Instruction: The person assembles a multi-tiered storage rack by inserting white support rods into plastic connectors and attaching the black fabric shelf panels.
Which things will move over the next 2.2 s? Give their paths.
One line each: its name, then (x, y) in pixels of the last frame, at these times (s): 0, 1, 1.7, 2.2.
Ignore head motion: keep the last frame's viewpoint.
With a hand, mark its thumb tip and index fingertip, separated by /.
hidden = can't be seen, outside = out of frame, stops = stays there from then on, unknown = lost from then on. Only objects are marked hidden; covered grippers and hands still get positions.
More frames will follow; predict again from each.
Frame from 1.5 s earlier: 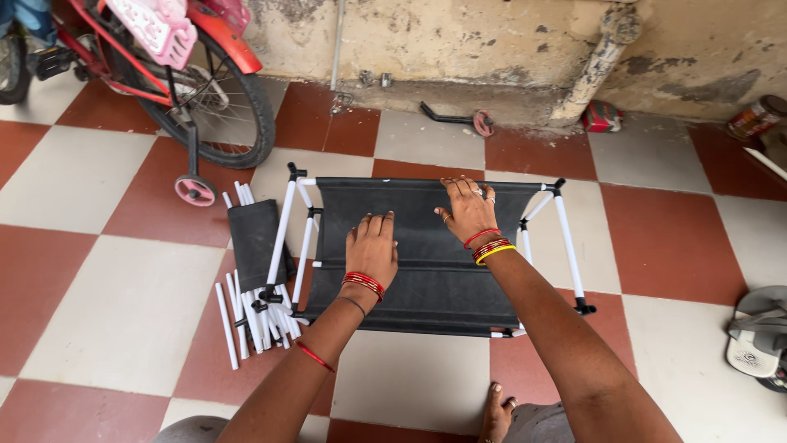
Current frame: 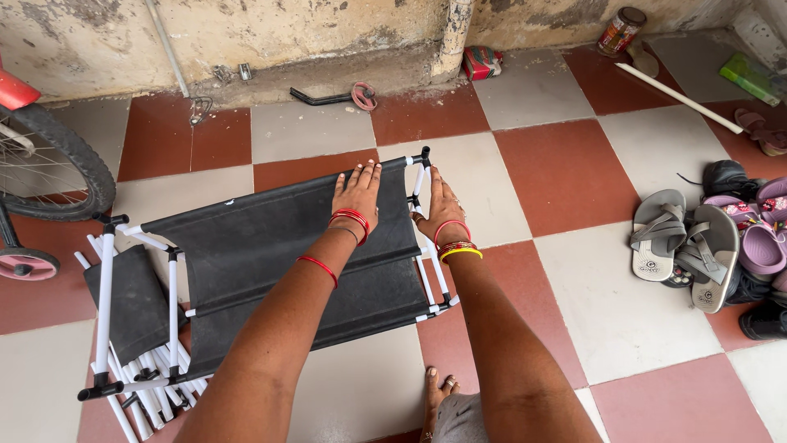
black fabric rack with white rods: (280, 271) (267, 277) (260, 275) (266, 280)
left hand: (374, 206)/(378, 164) (408, 173)/(405, 149) (402, 158)/(401, 162) (404, 177)/(398, 161)

